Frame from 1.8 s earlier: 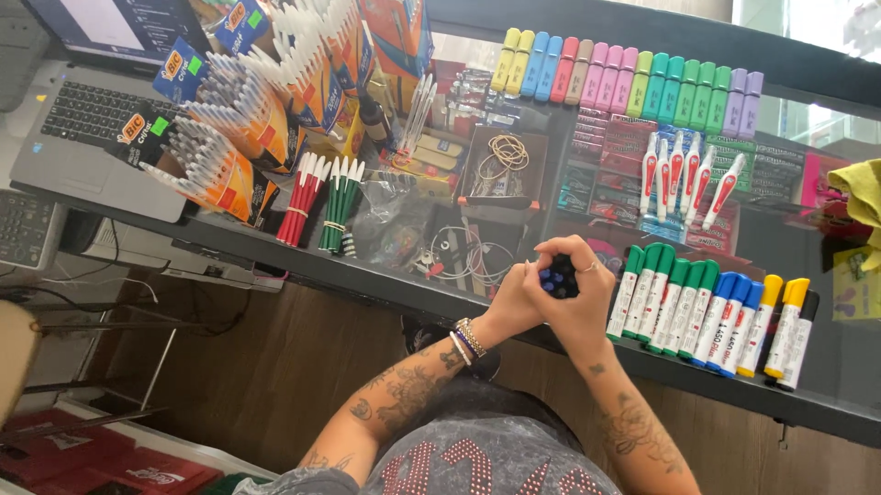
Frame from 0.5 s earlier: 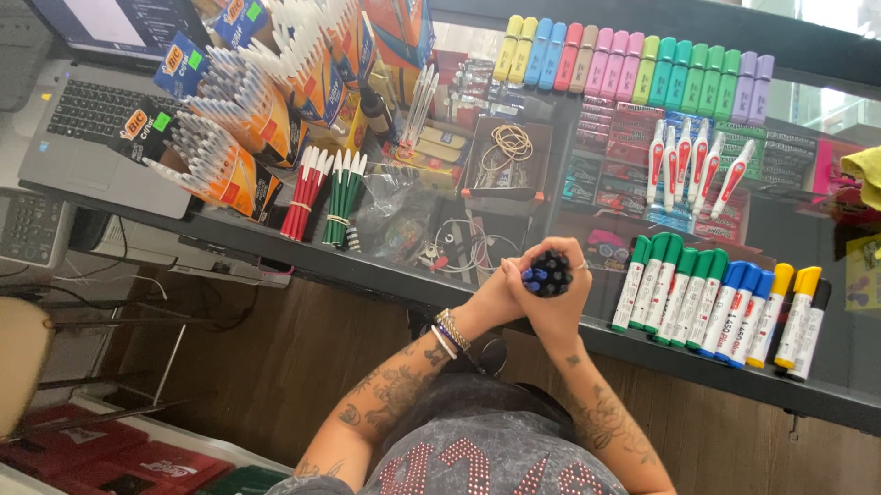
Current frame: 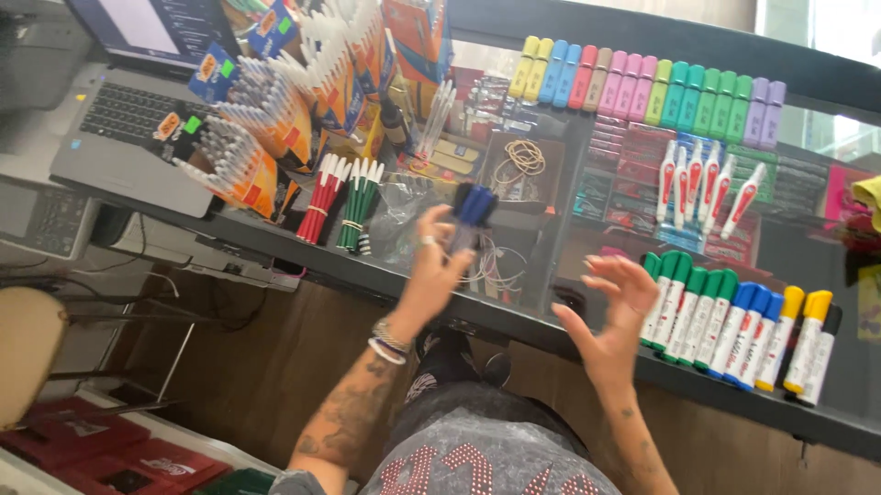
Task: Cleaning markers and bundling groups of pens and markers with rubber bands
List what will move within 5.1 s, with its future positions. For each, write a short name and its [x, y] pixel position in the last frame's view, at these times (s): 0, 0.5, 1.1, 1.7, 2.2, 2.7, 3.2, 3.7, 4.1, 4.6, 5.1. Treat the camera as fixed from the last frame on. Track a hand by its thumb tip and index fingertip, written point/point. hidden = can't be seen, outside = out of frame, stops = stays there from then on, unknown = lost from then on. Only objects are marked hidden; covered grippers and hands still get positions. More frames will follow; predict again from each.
bundle of blue and black pens: [464, 224] [392, 199] [389, 213] stops
bunch of white and red correction pens: [703, 188] [703, 188] [703, 188] [703, 188] [703, 188] [703, 188] [677, 165] [667, 164] [582, 267] [566, 273] [590, 282]
left hand: [480, 258]/[449, 211] [411, 229]/[387, 186] [502, 189]/[515, 165] [520, 182]/[503, 181] [501, 153]/[494, 149] [492, 153]/[489, 142] [494, 258]/[511, 247] [523, 259]/[533, 229] [619, 311]/[607, 227] [600, 293]/[585, 280] [590, 300]/[592, 281]
right hand: [552, 305]/[621, 261] [578, 342]/[605, 316] [605, 348]/[629, 332] [663, 383]/[685, 377] [745, 382]/[787, 379] [699, 195]/[776, 203] [647, 190]/[709, 169] [642, 193]/[665, 178] [560, 269]/[596, 235] [542, 317]/[573, 268] [540, 282]/[569, 256]

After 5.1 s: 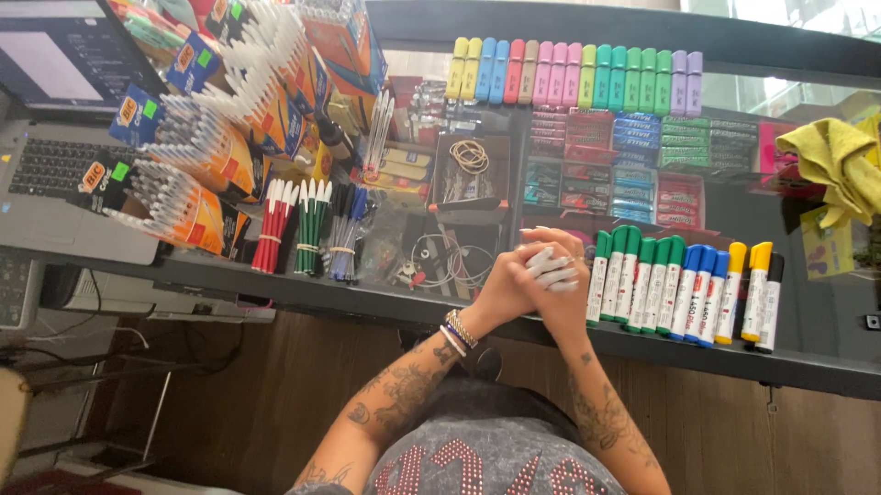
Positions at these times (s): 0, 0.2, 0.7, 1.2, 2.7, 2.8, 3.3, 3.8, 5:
bunch of white and red correction pens: [551, 269] [553, 271] [557, 273] [604, 273] [572, 263] [576, 261] [577, 268] [566, 267] [549, 290]
left hand: [555, 287]/[553, 268] [556, 293]/[555, 273] [555, 295]/[556, 265] [525, 301]/[547, 250] [549, 284]/[539, 277] [552, 293]/[539, 261] [552, 312]/[541, 264] [555, 306]/[529, 279] [540, 213]/[551, 211]
right hand: [501, 277]/[525, 248] [508, 269]/[521, 261] [517, 271]/[533, 264] [597, 280]/[627, 263] [530, 249]/[553, 247] [532, 249]/[560, 246] [553, 258]/[582, 250] [538, 262]/[558, 255] [568, 274]/[565, 263]

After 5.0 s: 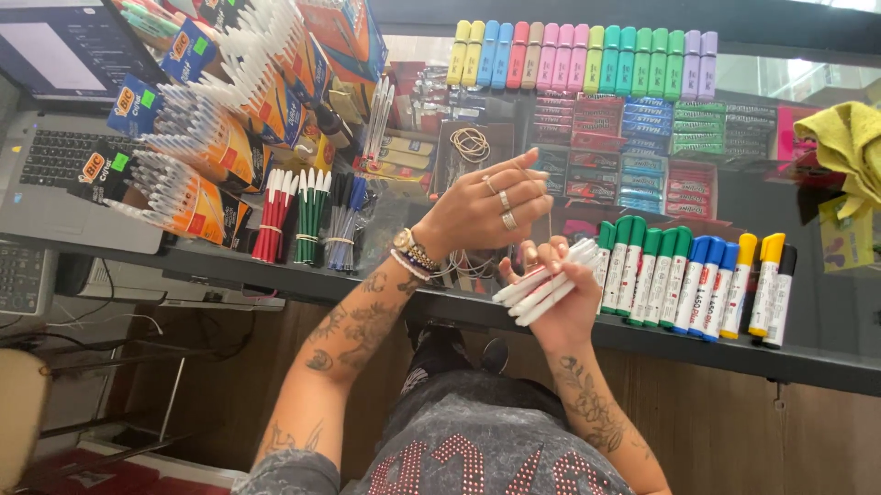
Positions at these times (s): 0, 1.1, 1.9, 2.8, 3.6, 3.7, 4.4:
bunch of white and red correction pens: [548, 282] [579, 274] [573, 294] [580, 257] [564, 272] [570, 271] [540, 288]
tan rubber band: [548, 227] [542, 279] [536, 279] hidden [534, 281] [528, 279] hidden
left hand: [538, 203]/[549, 201] [540, 288]/[546, 286] [538, 282]/[539, 309] [561, 294]/[536, 240] [544, 300]/[522, 279] [538, 301]/[526, 300] [546, 310]/[518, 297]
right hand: [569, 265]/[565, 254] [559, 266]/[583, 261] [526, 273]/[556, 268] [620, 228]/[590, 231] [599, 251]/[572, 245] [579, 265]/[568, 255] [485, 299]/[500, 283]

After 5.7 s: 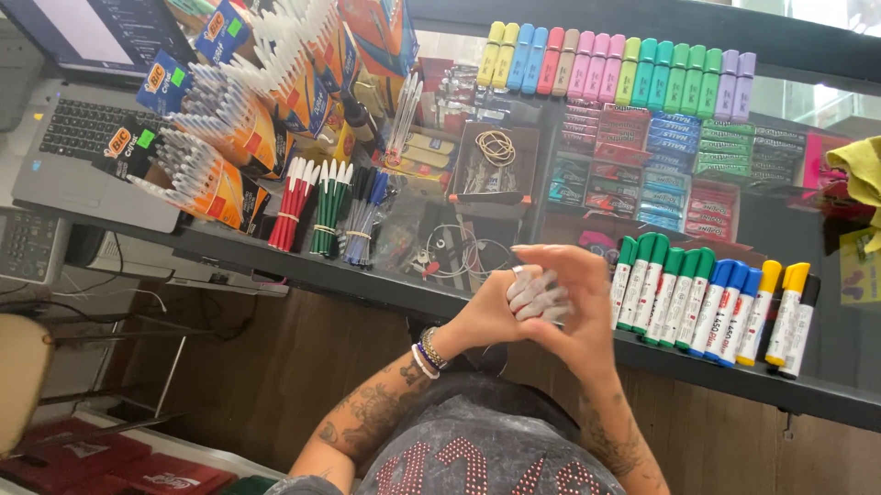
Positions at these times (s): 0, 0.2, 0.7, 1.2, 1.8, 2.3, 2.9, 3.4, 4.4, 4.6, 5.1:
bunch of white and red correction pens: [534, 296] [516, 286] [498, 264] [500, 263] [412, 211] stops
left hand: [562, 325]/[527, 311] [544, 299]/[531, 289] [550, 274]/[542, 254] [529, 265]/[515, 231] [427, 224]/[403, 176] [417, 226]/[393, 180] [481, 156]/[506, 123] [495, 145]/[489, 142] [501, 105]/[493, 88] [499, 96]/[488, 79] [510, 102]/[508, 91]
right hand: [506, 332]/[537, 257] [493, 287]/[495, 265] [483, 264]/[492, 221] [485, 265]/[491, 214] [661, 342]/[688, 332] [652, 336]/[671, 328] [693, 368]/[713, 363] [712, 386]/[727, 381] [675, 356]/[686, 352] stops

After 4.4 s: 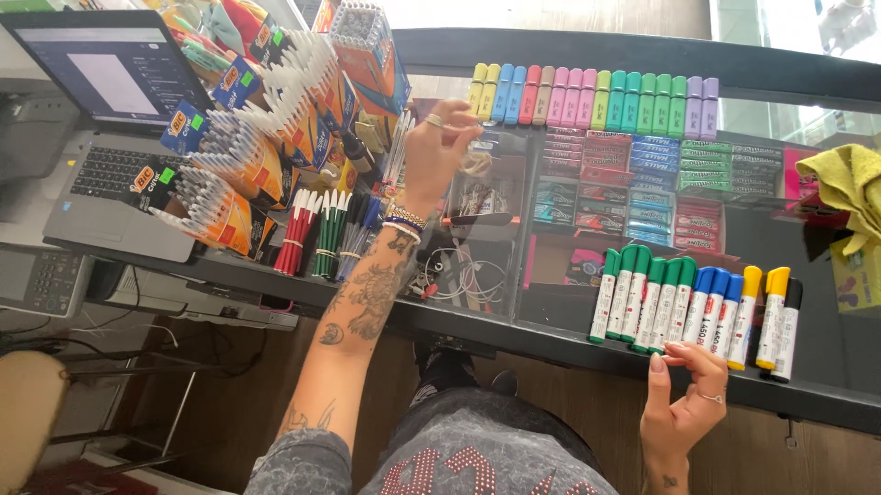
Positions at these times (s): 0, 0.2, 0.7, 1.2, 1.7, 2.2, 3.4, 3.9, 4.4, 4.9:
bunch of green-capped markers: [641, 297] [641, 297] [641, 297] [641, 297] [641, 297] [641, 297] [641, 297] [616, 268] [596, 259] [599, 291]
tan rubber band: [475, 148] [478, 145] [488, 152] [483, 154] [557, 343] [569, 350] [565, 294] [578, 285] [574, 289] [574, 291]
clump of tan rubber bands: [475, 164] [478, 163] [485, 179] [487, 189] stops
left hand: [483, 129]/[474, 115] [480, 122]/[470, 108] [488, 126]/[486, 116] [493, 136]/[486, 119] [558, 305]/[549, 289] [565, 319]/[558, 308] [573, 310]/[582, 270] [588, 292]/[601, 275] [589, 300]/[597, 264] [594, 331]/[601, 244]
right hand: [662, 357]/[672, 352] [664, 358]/[673, 353] [662, 360]/[671, 354] [633, 348]/[641, 337] [579, 347]/[565, 351] [578, 358]/[586, 361] [622, 317]/[684, 305] [576, 292]/[645, 273] [595, 286]/[617, 263] [549, 283]/[579, 268]

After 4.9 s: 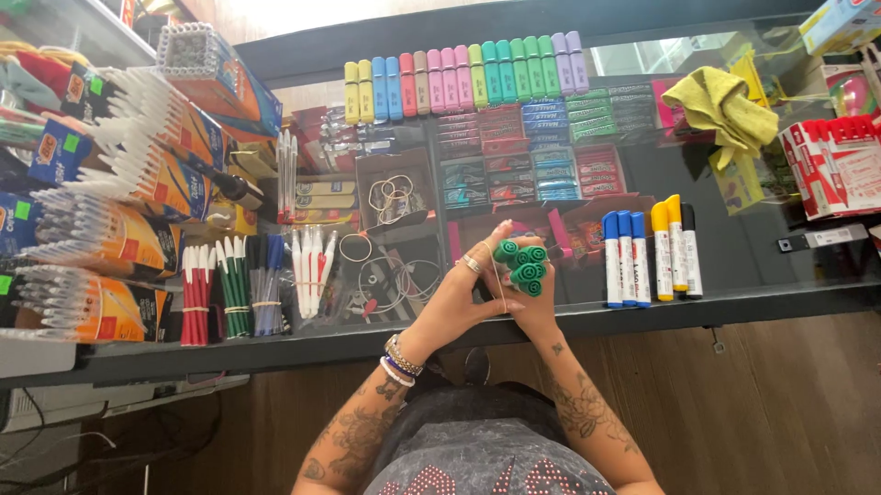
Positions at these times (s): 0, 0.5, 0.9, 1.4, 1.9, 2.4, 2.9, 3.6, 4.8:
bunch of green-capped markers: [523, 267] [518, 270] [540, 270] [523, 277] [516, 293] [522, 289] [528, 280] [518, 290] [488, 283]
tan rubber band: [497, 279] [492, 286] [489, 290] [502, 269] [478, 257] [478, 301] [481, 312] [488, 307] hidden
left hand: [526, 312]/[509, 226] [525, 321]/[508, 233] [517, 324]/[502, 246] [504, 322]/[504, 264] [454, 265]/[464, 257] [474, 300]/[483, 317] [497, 297]/[514, 300] [518, 342]/[494, 311] [500, 303]/[495, 280]
right hand: [476, 273]/[499, 250] [469, 281]/[502, 243] [505, 270]/[534, 253] [534, 256]/[530, 261] [526, 282]/[520, 279] [518, 290]/[516, 274] [494, 281]/[515, 271] [466, 302]/[491, 282] [455, 318]/[463, 265]

